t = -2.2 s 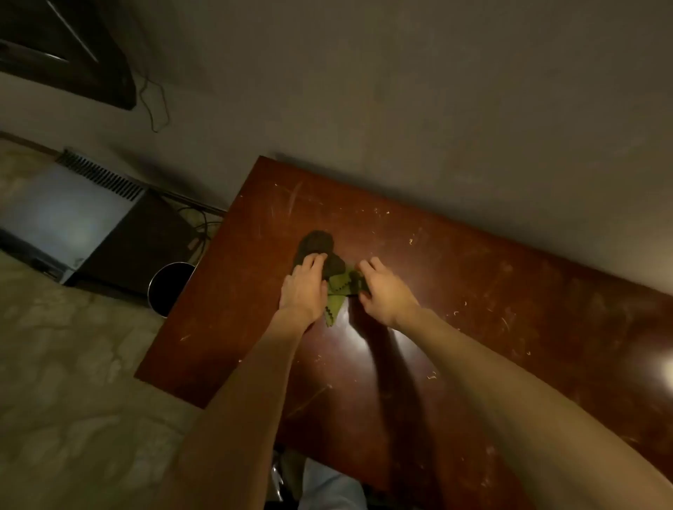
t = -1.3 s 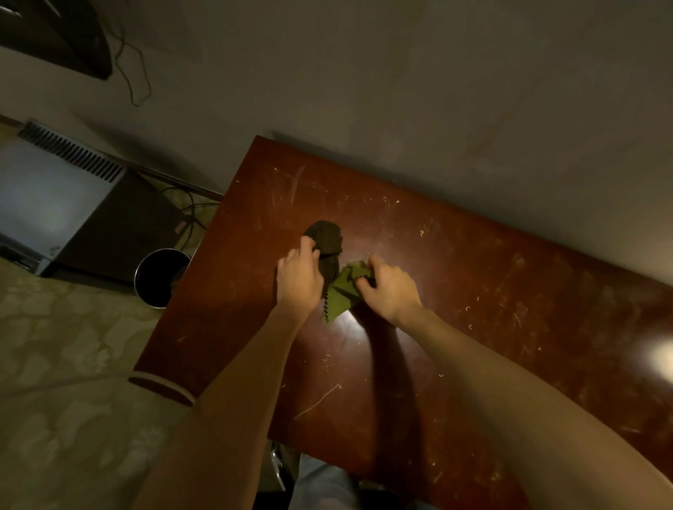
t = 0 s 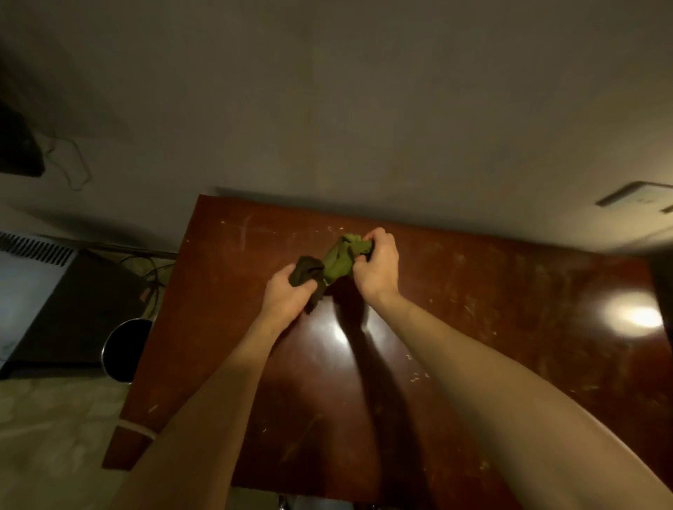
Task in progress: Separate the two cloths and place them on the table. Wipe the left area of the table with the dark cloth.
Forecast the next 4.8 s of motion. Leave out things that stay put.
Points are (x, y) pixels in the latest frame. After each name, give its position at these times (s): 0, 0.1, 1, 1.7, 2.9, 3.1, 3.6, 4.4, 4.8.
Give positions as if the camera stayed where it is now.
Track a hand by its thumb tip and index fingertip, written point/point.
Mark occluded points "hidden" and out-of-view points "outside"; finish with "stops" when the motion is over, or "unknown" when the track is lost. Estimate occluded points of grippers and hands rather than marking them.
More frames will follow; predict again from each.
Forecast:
dark brown cloth: (308, 276) (335, 269) (577, 343) (545, 317) (266, 292) (270, 296) (273, 275) (254, 232) (254, 245)
green cloth: (345, 256) (375, 258) (650, 408) hidden hidden hidden hidden hidden hidden
left hand: (313, 285)/(312, 273) (337, 278)/(337, 265) (594, 364)/(573, 341) (550, 340)/(531, 309) (246, 277)/(235, 281) (254, 271)/(243, 267) (229, 297)/(220, 279) (208, 310)/(191, 294) (207, 308)/(189, 293)
right hand: (366, 261)/(364, 248) (397, 266)/(395, 253) (668, 423)/outside (554, 349)/(550, 310) (267, 257)/(285, 267) (269, 246)/(284, 253) (264, 283)/(294, 258) (255, 245)/(252, 219) (269, 255)/(253, 235)

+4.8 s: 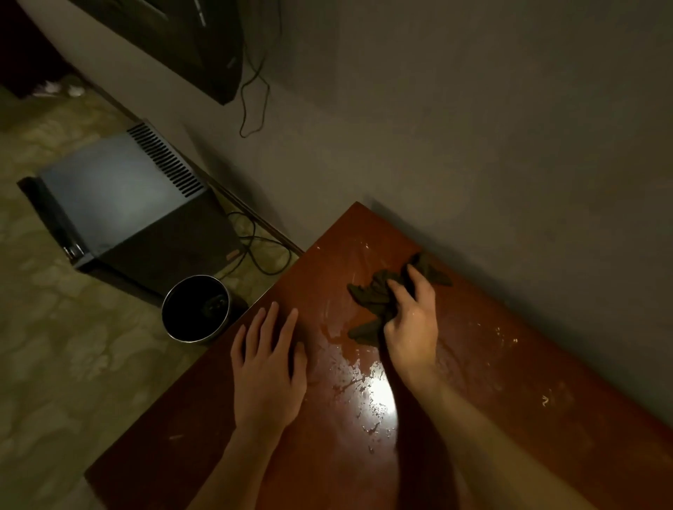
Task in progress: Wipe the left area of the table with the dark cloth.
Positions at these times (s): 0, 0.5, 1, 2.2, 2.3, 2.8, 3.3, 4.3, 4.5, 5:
dark brown cloth: (389, 294) (381, 301) (356, 273) (344, 279) (341, 255) (342, 285) (310, 321) (255, 361) (279, 369) (244, 404)
left hand: (297, 344)/(287, 311) (297, 343)/(288, 311) (298, 344)/(289, 312) (297, 344)/(289, 313) (296, 344)/(288, 312) (297, 344)/(289, 310) (292, 342)/(278, 310) (113, 417)/(131, 412) (92, 436)/(111, 432) (84, 435)/(113, 425)
right hand: (399, 318)/(395, 282) (401, 315)/(376, 288) (352, 277)/(365, 251) (357, 277)/(328, 248) (348, 272)/(331, 237) (354, 294)/(331, 259) (324, 340)/(298, 307) (263, 374)/(246, 336) (291, 375)/(267, 342) (269, 410)/(222, 384)

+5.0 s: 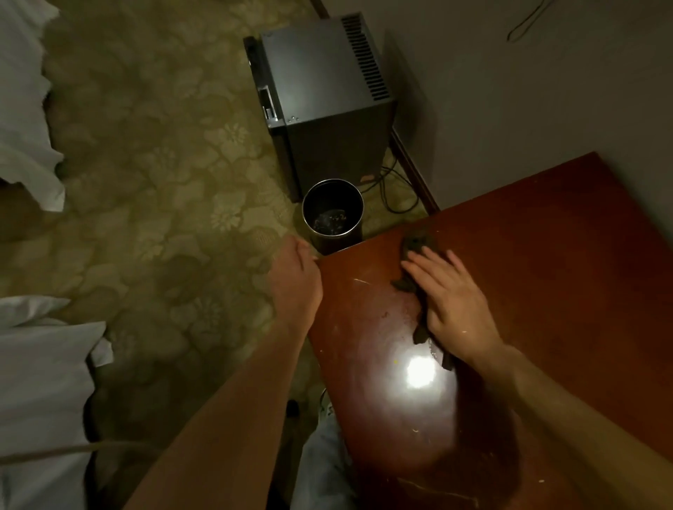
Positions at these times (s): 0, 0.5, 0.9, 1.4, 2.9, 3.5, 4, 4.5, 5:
dark brown cloth: (419, 286) (347, 314) (338, 301) (445, 323) (600, 303) (554, 271) (630, 324) (643, 354) outside
left hand: (300, 244)/(311, 250) (294, 236)/(327, 253) (299, 229)/(332, 257) (332, 254)/(334, 259) (465, 300)/(472, 268) (467, 300)/(472, 265) (471, 300)/(472, 265) (478, 297)/(467, 264) (618, 311)/(630, 281)
right hand: (437, 302)/(408, 260) (362, 348)/(333, 307) (326, 337)/(320, 282) (437, 346)/(435, 295) (593, 312)/(611, 270) (535, 288)/(543, 240) (610, 324)/(658, 296) (622, 351)/outside (659, 385)/outside

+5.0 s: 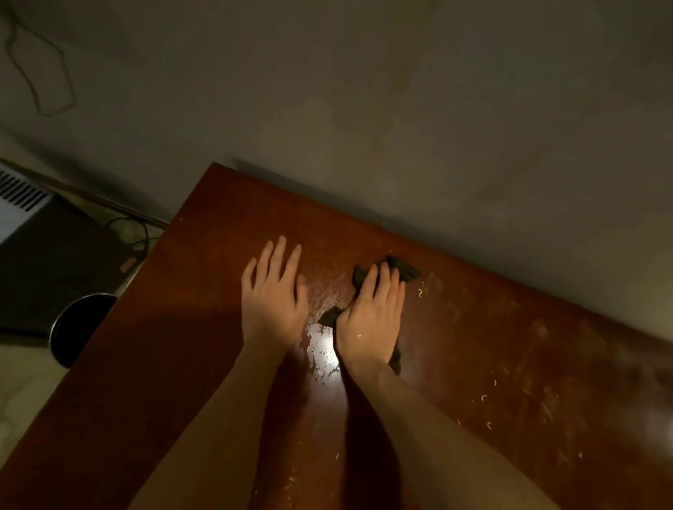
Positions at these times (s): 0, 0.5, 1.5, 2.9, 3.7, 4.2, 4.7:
dark brown cloth: (376, 294) (374, 274) (359, 259) (287, 425) (231, 494) (250, 507) (223, 484)
left hand: (300, 277)/(294, 247) (299, 279)/(293, 247) (294, 276)/(292, 246) (310, 292)/(312, 262) (282, 355)/(298, 311) (285, 355)/(299, 311) (287, 357)/(300, 313)
right hand: (357, 305)/(378, 267) (369, 276)/(378, 246) (343, 263)/(351, 233) (265, 437)/(299, 405) outside/(224, 479) outside/(252, 481) outside/(220, 457)

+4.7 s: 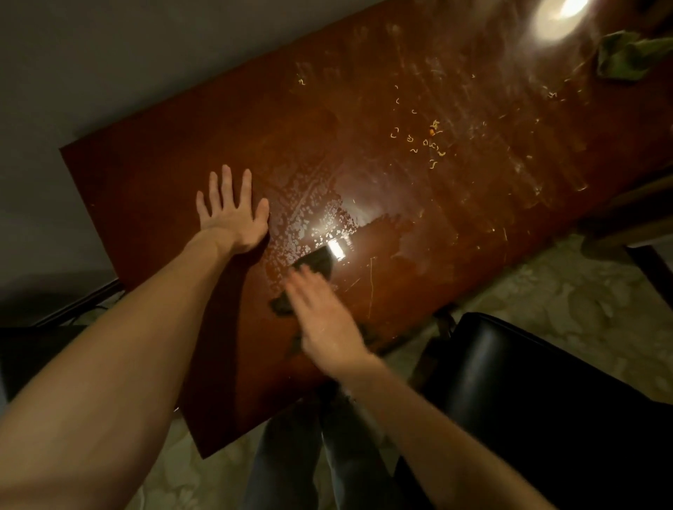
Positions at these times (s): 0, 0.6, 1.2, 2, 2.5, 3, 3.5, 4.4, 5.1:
dark brown cloth: (306, 284) (425, 246) (413, 243) (372, 197) (350, 201) (333, 204) (302, 196) (291, 152) (310, 79)
left hand: (266, 200)/(246, 174) (269, 202)/(251, 175) (332, 221)/(318, 193) (329, 221)/(316, 194) (300, 195)/(296, 179) (273, 192)/(253, 171) (267, 189)/(255, 170) (263, 179)/(255, 166) (258, 139)/(238, 118)
right hand: (312, 320)/(286, 271) (423, 263)/(419, 229) (400, 255)/(424, 223) (359, 213)/(368, 179) (342, 220)/(340, 188) (327, 228)/(324, 192) (300, 226)/(284, 197) (291, 170)/(278, 144) (301, 81)/(311, 56)

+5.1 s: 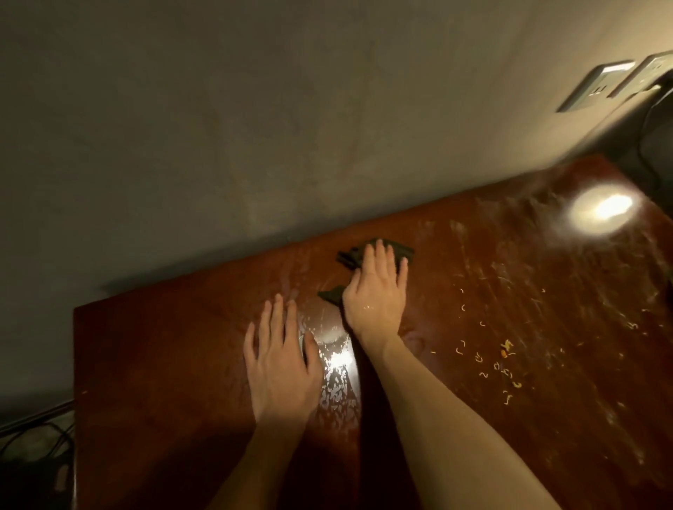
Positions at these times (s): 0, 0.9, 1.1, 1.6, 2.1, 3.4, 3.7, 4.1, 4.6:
dark brown cloth: (370, 268) (394, 296) (406, 271) (419, 279) (390, 269) (465, 251) (459, 270) (450, 253) (464, 311)
left hand: (306, 334)/(286, 302) (308, 331)/(288, 303) (308, 331)/(287, 303) (369, 287)/(363, 261) (371, 283)/(361, 259) (373, 290)/(360, 261) stops
right hand: (361, 270)/(374, 245) (383, 306)/(403, 279) (392, 274)/(414, 253) (401, 288)/(422, 268) (379, 291)/(379, 260) (443, 252)/(473, 241) (442, 282)/(470, 265) (434, 260)/(459, 242) (450, 320)/(478, 300)

